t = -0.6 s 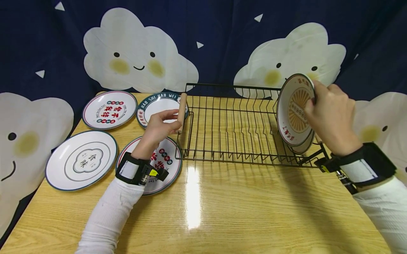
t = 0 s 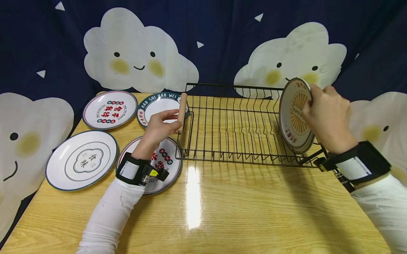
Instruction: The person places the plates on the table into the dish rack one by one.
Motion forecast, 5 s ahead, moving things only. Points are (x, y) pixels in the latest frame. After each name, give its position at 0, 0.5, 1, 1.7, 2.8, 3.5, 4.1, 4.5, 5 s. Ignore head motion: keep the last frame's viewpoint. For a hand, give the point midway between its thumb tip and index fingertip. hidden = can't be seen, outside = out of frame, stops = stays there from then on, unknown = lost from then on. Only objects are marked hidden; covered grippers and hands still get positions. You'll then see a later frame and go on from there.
white plate with orange sunburst pattern: (297, 114) (296, 117) (294, 120) (291, 122) stops
right hand: (312, 96) (310, 100) (309, 100) (307, 99) (297, 96) (305, 92) (324, 101) (317, 112) (316, 122)

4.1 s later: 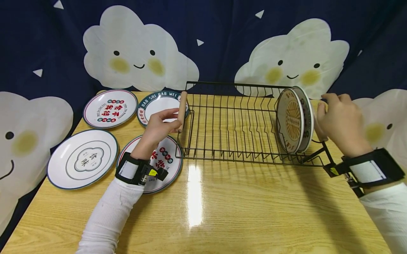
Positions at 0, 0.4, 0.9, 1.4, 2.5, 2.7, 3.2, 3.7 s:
left hand: (182, 115) (182, 115) (177, 116) (161, 120) (141, 142) (140, 144) (137, 143) (131, 143)
right hand: (325, 99) (319, 110) (318, 120) stops

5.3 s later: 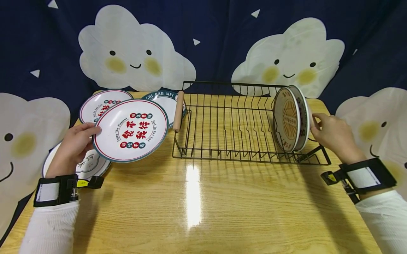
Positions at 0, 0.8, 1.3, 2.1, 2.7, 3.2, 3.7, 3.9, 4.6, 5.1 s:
white plate with red Chinese characters: (131, 131) (147, 125) (157, 125) (179, 125) (201, 127) (208, 126) (214, 125) (214, 124) (218, 118) (228, 115)
left hand: (104, 126) (115, 117) (127, 115) (150, 116) (168, 119) (175, 120) (181, 122) (180, 122) (182, 119) (172, 113)
right hand: (314, 119) (324, 113) (326, 104) (282, 115) (250, 124) (243, 125) (245, 120) (245, 119) (249, 109) (257, 102)

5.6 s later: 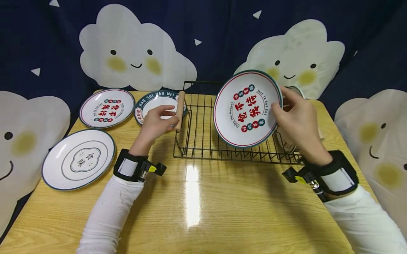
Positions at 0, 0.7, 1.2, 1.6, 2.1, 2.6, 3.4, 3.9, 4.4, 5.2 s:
white plate with red Chinese characters: (248, 109) (266, 106) (273, 107) (278, 107) (281, 109) (284, 110) (285, 116) (284, 119) (282, 121) (280, 121)
right hand: (275, 94) (291, 86) (295, 85) (300, 93) (300, 92) (304, 93) (303, 99) (302, 100) (301, 101) (290, 97)

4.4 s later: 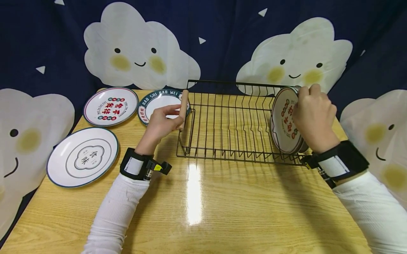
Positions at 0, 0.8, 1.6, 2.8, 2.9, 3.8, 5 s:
right hand: (307, 100) (296, 96) (289, 94) (323, 102) (323, 104) (317, 117) (318, 118)

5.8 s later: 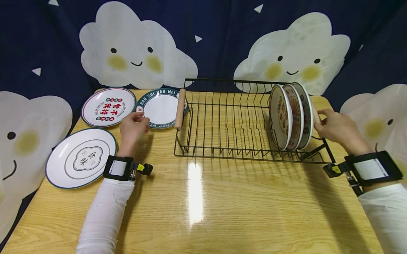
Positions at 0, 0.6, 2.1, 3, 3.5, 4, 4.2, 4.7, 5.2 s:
white plate with lettered teal rim: (162, 108) (161, 108) (160, 112) (158, 116) (156, 118) (151, 118) (147, 117) (139, 111) (143, 106)
left hand: (147, 116) (140, 116) (139, 121) (139, 125) (136, 126) (131, 128) (128, 127) (119, 122) (118, 118)
right hand: (314, 115) (316, 114) (316, 115) (317, 116) (317, 116) (323, 111) (327, 109) (327, 105) (316, 103)

